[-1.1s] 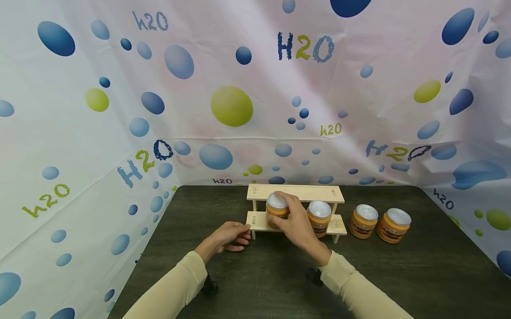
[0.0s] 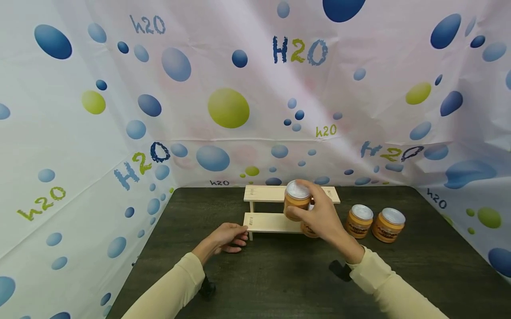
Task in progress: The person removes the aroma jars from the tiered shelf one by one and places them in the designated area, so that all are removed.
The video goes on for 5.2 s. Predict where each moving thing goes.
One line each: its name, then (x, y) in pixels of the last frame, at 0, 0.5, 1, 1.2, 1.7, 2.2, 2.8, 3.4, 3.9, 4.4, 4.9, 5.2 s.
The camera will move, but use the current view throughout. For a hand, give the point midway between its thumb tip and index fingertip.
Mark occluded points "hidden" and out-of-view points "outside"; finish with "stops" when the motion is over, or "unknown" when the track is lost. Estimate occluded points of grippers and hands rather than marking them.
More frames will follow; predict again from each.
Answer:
orange aroma jar with silver lid: (297, 200) (309, 200) (326, 200) (335, 200) (354, 204) (370, 214) (378, 229) (375, 238) (371, 241) (368, 243) stops
right hand: (292, 194) (305, 194) (321, 194) (330, 194) (349, 197) (365, 207) (374, 222) (372, 230) (367, 234) (365, 238) stops

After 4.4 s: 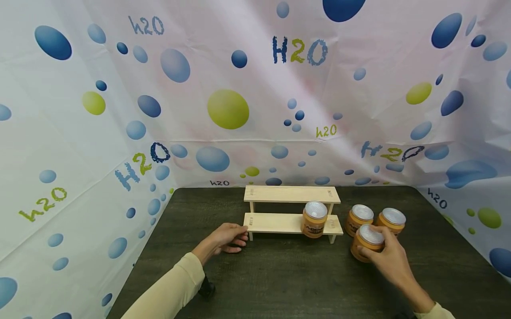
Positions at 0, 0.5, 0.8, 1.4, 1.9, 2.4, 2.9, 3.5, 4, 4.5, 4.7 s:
right hand: (365, 238) (362, 240) (363, 241) (361, 243) (361, 243) (359, 240) (334, 214) (309, 213) stops

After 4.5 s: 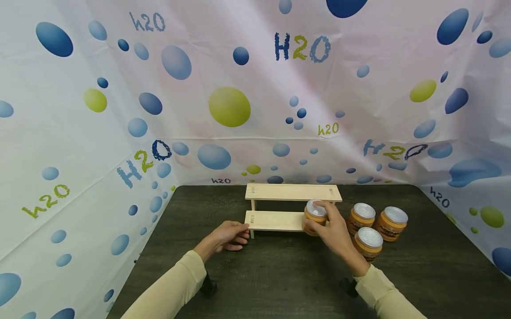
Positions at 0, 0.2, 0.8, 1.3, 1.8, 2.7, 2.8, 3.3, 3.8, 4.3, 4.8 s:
orange aroma jar with silver lid: (315, 218) (315, 218) (315, 218) (314, 216) (318, 213) (325, 211) (326, 210) (331, 210) (341, 211) (352, 212) (364, 212)
right hand: (308, 213) (309, 213) (308, 212) (309, 209) (312, 208) (319, 204) (321, 204) (326, 204) (336, 204) (349, 204) (361, 203)

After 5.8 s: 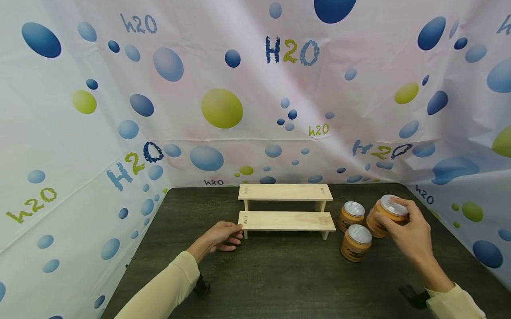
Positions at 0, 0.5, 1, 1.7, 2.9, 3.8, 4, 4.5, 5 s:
orange aroma jar with silver lid: (388, 216) (401, 227) (402, 240) (396, 247) stops
right hand: (386, 206) (398, 218) (403, 230) (396, 236) stops

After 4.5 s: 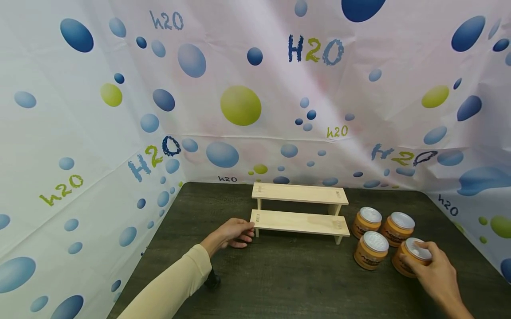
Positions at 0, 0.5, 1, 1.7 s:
left hand: (254, 228) (254, 229) (254, 229) (241, 210)
right hand: (411, 247) (411, 247) (411, 248) (420, 231)

